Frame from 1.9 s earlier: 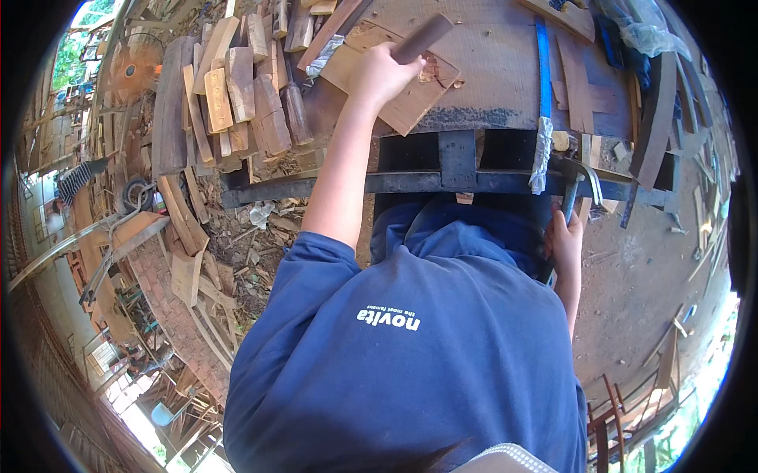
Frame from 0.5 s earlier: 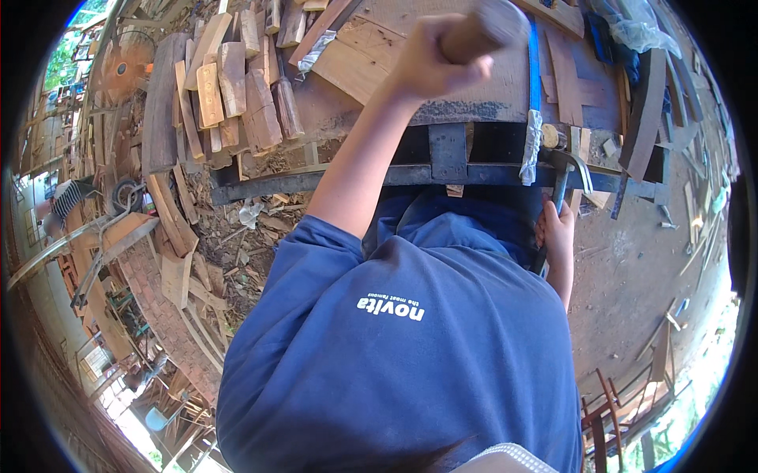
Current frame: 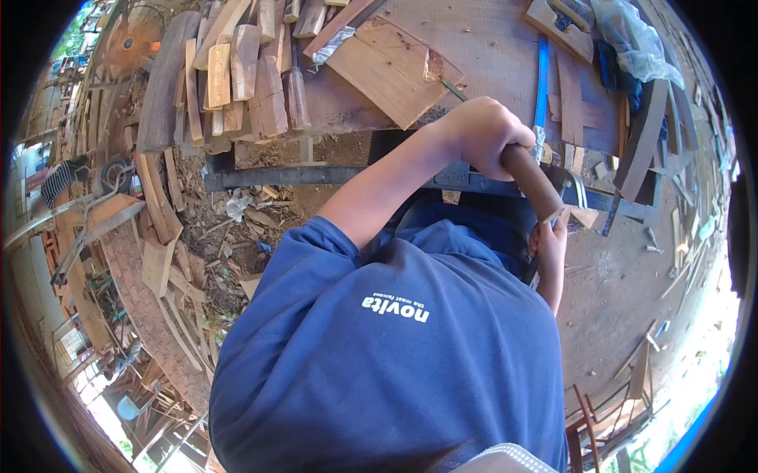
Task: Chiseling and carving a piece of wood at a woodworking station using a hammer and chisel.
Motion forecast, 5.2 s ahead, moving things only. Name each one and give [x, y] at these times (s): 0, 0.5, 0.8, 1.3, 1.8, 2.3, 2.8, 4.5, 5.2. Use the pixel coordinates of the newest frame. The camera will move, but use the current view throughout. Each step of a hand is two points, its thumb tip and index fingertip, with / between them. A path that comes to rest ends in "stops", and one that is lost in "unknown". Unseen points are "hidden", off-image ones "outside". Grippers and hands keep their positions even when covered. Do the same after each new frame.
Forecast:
chisel with wooden handle: [513, 156] [503, 163] [504, 138] [519, 121] [530, 115] [527, 88] [526, 92] [551, 73] [555, 81]
claw hammer: [554, 213] [601, 269] [562, 259] [605, 270] [622, 314] [663, 315] [679, 300] [680, 200] [635, 177]
left hand: [511, 170]/[511, 151] [504, 178]/[504, 161] [504, 158]/[504, 141] [517, 141]/[514, 124] [530, 132]/[524, 116] [534, 103]/[525, 90] [536, 108]/[525, 95] [552, 84]/[542, 70] [551, 95]/[541, 79]
right hand: [542, 212]/[538, 218] [572, 252]/[572, 260] [534, 252]/[538, 257] [565, 251]/[567, 267] [597, 270]/[594, 283] [626, 272]/[625, 287] [652, 272]/[651, 282] [686, 195]/[663, 187] [656, 183]/[638, 176]

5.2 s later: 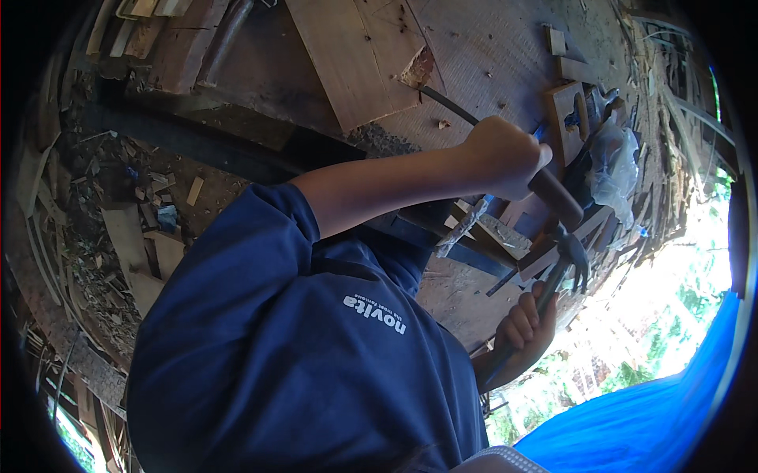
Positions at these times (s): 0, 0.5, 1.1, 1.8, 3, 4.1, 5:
chisel with wooden handle: [535, 177] [535, 180] [537, 180] [532, 181] [526, 183] [523, 171] [477, 208]
claw hammer: [548, 290] [561, 295] [567, 321] [551, 300] [564, 335] [547, 285] [527, 208]
left hand: [522, 186]/[523, 165] [520, 183]/[523, 165] [514, 183]/[521, 167] [513, 182]/[519, 167] [508, 183]/[514, 169] [505, 169]/[512, 152] [479, 215]/[493, 201]
right hand: [562, 301]/[552, 294] [567, 305]/[556, 307] [577, 321]/[563, 313] [565, 312]/[553, 317] [569, 328]/[560, 315] [557, 289]/[537, 286] [533, 220]/[539, 214]

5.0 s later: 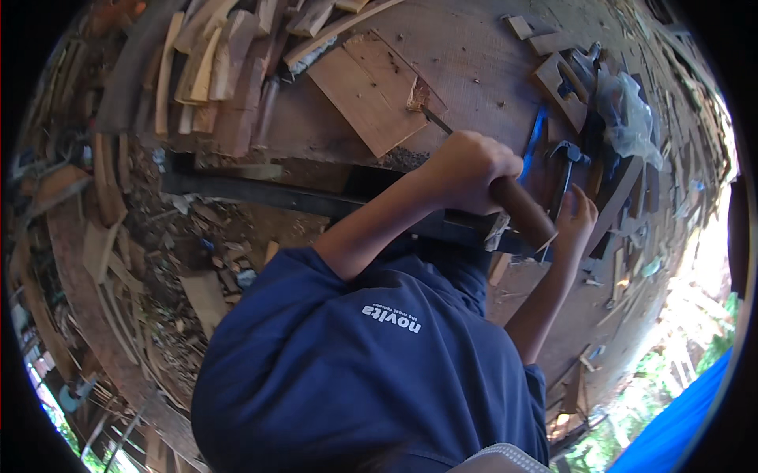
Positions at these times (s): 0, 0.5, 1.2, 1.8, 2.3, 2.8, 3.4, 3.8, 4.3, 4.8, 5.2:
chisel with wooden handle: [502, 189] [461, 207] [481, 206] [479, 219] [471, 224] [470, 219] [467, 203] [466, 200] [466, 204] [465, 205] [479, 215]
left hand: [507, 195]/[511, 178] [448, 194]/[467, 168] [422, 100]/[411, 95] [422, 109]/[412, 106] [425, 158]/[425, 113] [400, 158]/[428, 111] [404, 160]/[429, 132] [405, 161]/[427, 136] [406, 162]/[426, 134] [407, 163]/[421, 134] [405, 164]/[421, 129]
right hand: [569, 195]/[575, 189] [465, 263]/[482, 213] [465, 251]/[478, 216] [459, 262]/[476, 230] [455, 267]/[473, 232] [457, 261]/[481, 224] [457, 245]/[470, 209] [457, 242]/[468, 210] [455, 245]/[467, 213] [454, 246]/[469, 213] [487, 274]/[511, 223]

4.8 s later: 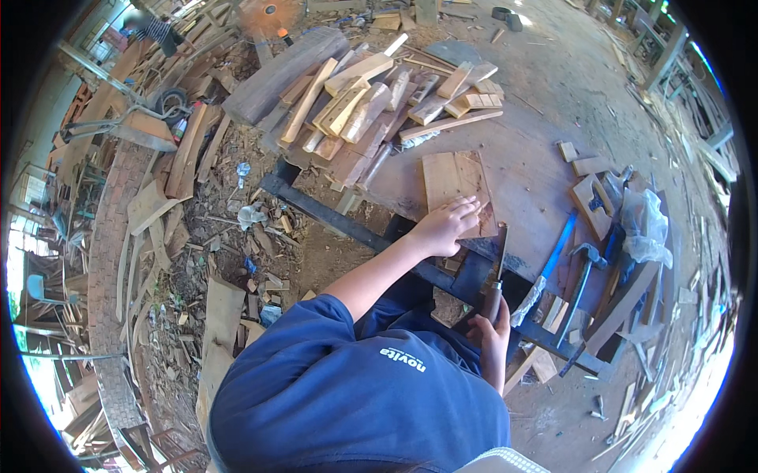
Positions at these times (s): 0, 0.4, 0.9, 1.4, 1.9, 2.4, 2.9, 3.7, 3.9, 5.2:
chisel with wooden handle: [496, 285] [506, 283] [551, 297] [551, 300] [548, 301] [554, 304] [529, 281] stops
flat wooden block with carved notch: [458, 193] [458, 193] [462, 186] [486, 221] [494, 190] [480, 206] [479, 200] stops
left hand: [459, 241]/[475, 219] [457, 241]/[476, 214] [459, 212]/[470, 199] [466, 205]/[473, 188] [474, 216]/[495, 210] [462, 246]/[475, 241] [473, 265]/[480, 244] [530, 310]/[540, 285] [533, 310]/[544, 288] [480, 255]/[481, 206]
right hand: [479, 316]/[498, 294] [504, 330]/[530, 298] [558, 333]/[575, 316] [555, 332]/[573, 316] [543, 328]/[562, 313] [556, 348]/[575, 329] [542, 324]/[561, 309] [520, 314]/[542, 315] [520, 325]/[543, 325] [528, 317]/[552, 318]

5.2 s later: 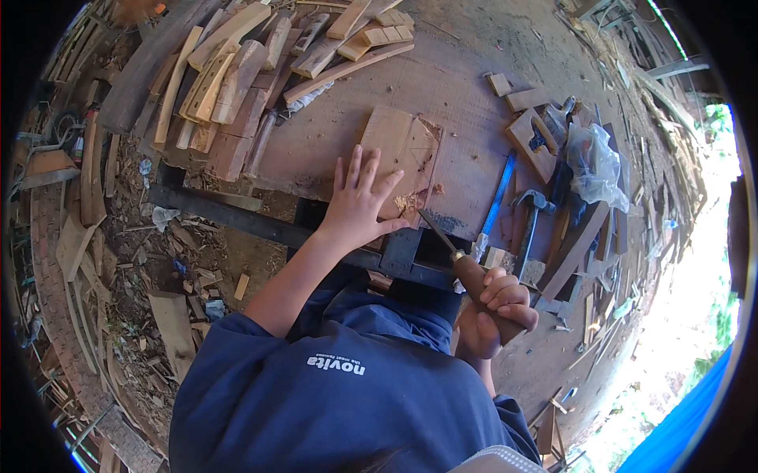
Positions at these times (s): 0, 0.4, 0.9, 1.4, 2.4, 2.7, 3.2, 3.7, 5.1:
chisel with wooden handle: [467, 270] [490, 231] [503, 222] [503, 215] [495, 225] [489, 220] [489, 209] [487, 211] [470, 209]
claw hammer: [529, 229] [529, 229] [529, 229] [533, 229] [541, 228] [549, 258] [525, 339] [520, 330] [526, 351]
flat wooden block with carved notch: [396, 163] [399, 143] [397, 142] [367, 160] stops
left hand: [408, 223]/[399, 166] [422, 199]/[408, 151] [422, 197]/[409, 150] [512, 244]/[526, 198] [505, 227]/[501, 217] [502, 224]/[497, 212] [500, 211]/[497, 202] [497, 214]/[497, 204] [482, 208]/[477, 201]
right hand: [479, 312]/[508, 312] [544, 269]/[535, 264] [561, 250]/[556, 245] [549, 230]/[546, 229] [534, 238]/[537, 238] [550, 260]/[536, 259] [526, 358]/[520, 324] [515, 335]/[516, 313] [492, 340]/[490, 322]

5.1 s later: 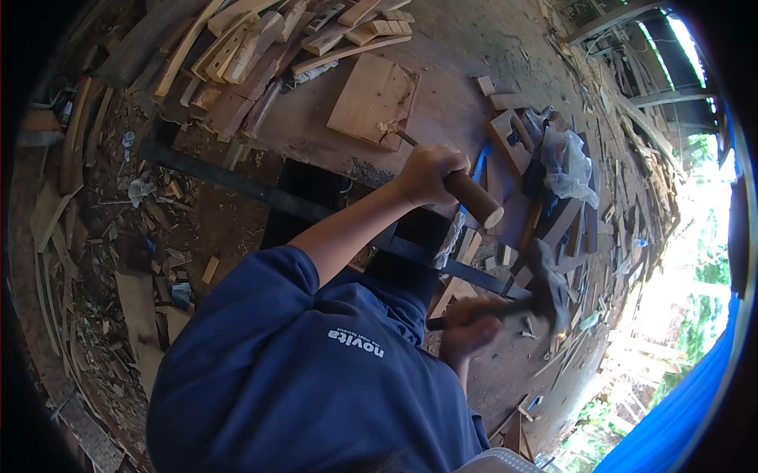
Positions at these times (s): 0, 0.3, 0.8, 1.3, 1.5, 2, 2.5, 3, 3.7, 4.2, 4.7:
chisel with wooden handle: [454, 182] [451, 180] [449, 175] [453, 184] [453, 190] [432, 209] [323, 214] [297, 215] [292, 212] [305, 209] [306, 199]
claw hammer: [512, 309] [485, 287] [501, 299] [495, 302] [509, 319] [486, 306] [475, 182] [464, 160] [456, 146] stops
large brown plywood work sheet: [438, 102] [438, 102] [438, 102] [438, 102] [438, 102] [438, 102] [438, 102] [438, 102] [408, 128] stops
left hand: [465, 183]/[460, 174] [462, 181]/[457, 174] [461, 177]/[456, 170] [462, 184]/[457, 174] [461, 192]/[458, 182] [440, 216]/[445, 215] [344, 201]/[343, 208] [300, 193]/[306, 202] [306, 194]/[305, 201] [315, 190]/[315, 194] [312, 185]/[316, 185]
right hand: [474, 304]/[471, 291] [471, 304]/[467, 290] [493, 310]/[481, 298] [482, 309]/[471, 297] [498, 327]/[485, 313] [483, 312]/[470, 312] [470, 201]/[483, 198] [486, 138]/[494, 131] [442, 53]/[452, 55] [445, 61]/[449, 56] [442, 65]/[448, 56]

